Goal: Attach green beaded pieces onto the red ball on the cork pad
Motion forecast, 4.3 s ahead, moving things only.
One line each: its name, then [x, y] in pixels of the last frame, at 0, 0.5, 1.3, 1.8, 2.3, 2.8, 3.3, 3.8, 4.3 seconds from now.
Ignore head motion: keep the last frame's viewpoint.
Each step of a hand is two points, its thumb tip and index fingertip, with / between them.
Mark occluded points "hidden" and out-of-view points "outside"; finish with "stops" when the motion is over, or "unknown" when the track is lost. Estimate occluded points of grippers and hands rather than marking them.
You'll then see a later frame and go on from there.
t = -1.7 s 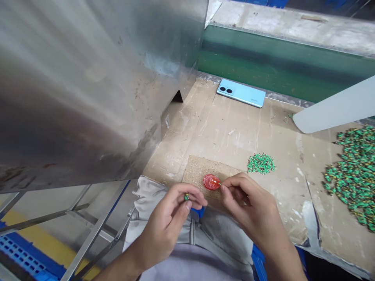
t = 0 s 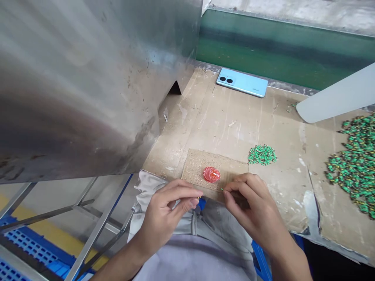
green and gold beaded piece: [199, 198] [203, 203] [209, 212] [212, 219] [212, 225] [215, 232] [217, 233] [216, 223] hidden
tiny green bead pin: [222, 190] [222, 190] [214, 208] [213, 215] hidden hidden hidden hidden hidden
left hand: [199, 199]/[205, 196] [203, 203]/[203, 201] [211, 215]/[212, 211] [214, 224]/[216, 217] [216, 227]/[216, 224] [219, 238]/[216, 234] [219, 241]/[217, 238] [211, 224]/[218, 222] [208, 220]/[208, 233]
right hand: [225, 190]/[224, 193] [225, 191]/[225, 195] [216, 210]/[216, 216] [214, 215]/[216, 226] [213, 217]/[216, 230] [216, 225]/[217, 237] [215, 236]/[216, 240] [225, 226]/[218, 233] [229, 238]/[209, 238]

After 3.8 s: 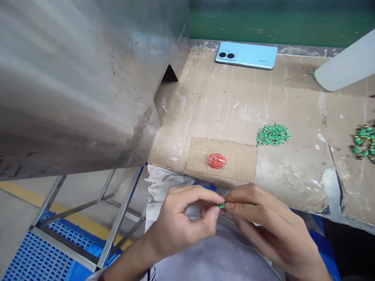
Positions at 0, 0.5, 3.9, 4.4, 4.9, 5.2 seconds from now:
tiny green bead pin: hidden hidden hidden hidden [266, 174] [245, 191]
left hand: [218, 208]/[225, 206] [214, 204]/[215, 216] unknown
right hand: [232, 209]/[225, 216] [238, 220]/[217, 221] [294, 141]/[285, 140] [296, 137]/[292, 136] [267, 171]/[269, 172] [243, 197]/[247, 195]

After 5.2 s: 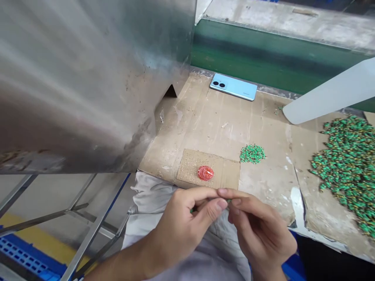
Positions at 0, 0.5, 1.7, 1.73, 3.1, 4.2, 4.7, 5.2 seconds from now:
tiny green bead pin: [229, 202] [230, 203] [222, 204] [222, 203] [213, 173] [214, 186] [213, 187] [217, 187]
green and gold beaded piece: hidden hidden hidden hidden hidden hidden [194, 194] [201, 205]
bunch of green and gold beaded pieces: [194, 209] [195, 208] [193, 210] [192, 210] [169, 198] [175, 202] stops
left hand: [229, 201]/[236, 208] [231, 200]/[236, 208] [222, 203]/[226, 212] [221, 203]/[227, 212] [185, 180]/[187, 182] [195, 191]/[197, 193] [196, 194]/[201, 196] [201, 197]/[202, 198]
right hand: [227, 208]/[230, 205] [253, 181]/[254, 180] [226, 208]/[222, 209] [226, 209]/[221, 210] [216, 176]/[215, 181] [217, 188]/[218, 193] [216, 187]/[217, 193] [222, 189]/[221, 194]

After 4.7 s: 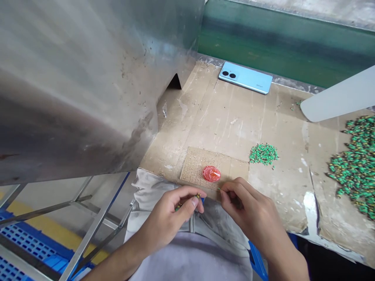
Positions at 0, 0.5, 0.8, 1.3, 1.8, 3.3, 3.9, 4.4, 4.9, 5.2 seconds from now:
tiny green bead pin: [219, 189] [224, 190] [224, 206] [216, 212] [223, 212] hidden hidden hidden hidden hidden
green and gold beaded piece: [199, 196] [206, 209] [210, 213] [211, 212] [214, 215] [215, 228] [218, 226] [216, 225] [250, 202] hidden
bunch of green and gold beaded pieces: [178, 206] [178, 207] [181, 214] [182, 216] [181, 212] hidden [183, 223] [183, 226] [192, 221] [190, 210]
left hand: [200, 197]/[205, 198] [206, 201]/[207, 202] [212, 213]/[210, 211] [212, 213]/[213, 210] [218, 221]/[210, 215] [212, 219]/[217, 230] [218, 226]/[219, 223] [209, 223]/[218, 223] [215, 212]/[217, 206] [199, 214]/[203, 202]
right hand: [222, 190]/[223, 196] [229, 192]/[228, 198] [227, 208]/[227, 214] [216, 213]/[218, 221] [225, 211]/[227, 221] [215, 221]/[216, 236] [220, 229]/[220, 233] [227, 233]/[218, 236] [262, 204]/[260, 207] [315, 177]/[314, 175]

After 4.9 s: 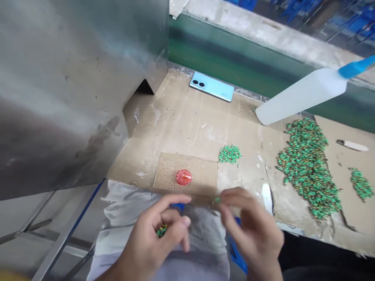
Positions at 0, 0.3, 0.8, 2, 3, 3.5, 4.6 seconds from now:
tiny green bead pin: hidden hidden hidden [185, 213] [188, 180] [200, 188] [194, 190]
bunch of green and gold beaded pieces: [162, 230] [157, 218] hidden hidden hidden [143, 214] [155, 213]
left hand: [185, 216]/[188, 209] [166, 222]/[171, 209] [182, 212]/[189, 222] [179, 213]/[187, 223] [159, 196]/[163, 204] [161, 200]/[171, 201] [169, 211]/[178, 204]
right hand: [226, 201]/[225, 204] [266, 171]/[266, 169] [237, 172]/[235, 175] [190, 213]/[183, 217] [191, 181]/[190, 188] [202, 190]/[202, 196] [196, 192]/[197, 198]

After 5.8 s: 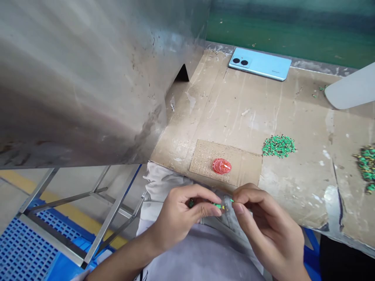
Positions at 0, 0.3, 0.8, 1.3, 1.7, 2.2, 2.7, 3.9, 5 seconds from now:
tiny green bead pin: [232, 201] [228, 203] [220, 204] hidden hidden hidden hidden hidden hidden
green and gold beaded piece: [219, 207] [221, 206] [216, 203] [219, 209] [219, 213] [218, 217] [219, 221] [222, 231] [219, 233]
left hand: [225, 206]/[221, 204] [227, 205]/[222, 203] [225, 206]/[223, 201] [229, 214]/[224, 211] [231, 220]/[221, 216] [232, 226]/[218, 218] [234, 232]/[218, 222] [238, 248]/[219, 234] [234, 253]/[214, 234]
right hand: [233, 204]/[234, 210] [231, 205]/[230, 211] [221, 206]/[221, 213] [222, 207]/[225, 218] [220, 209]/[223, 221] [221, 215]/[221, 224] [219, 216]/[222, 228] [226, 234]/[228, 244] [218, 226]/[222, 245]

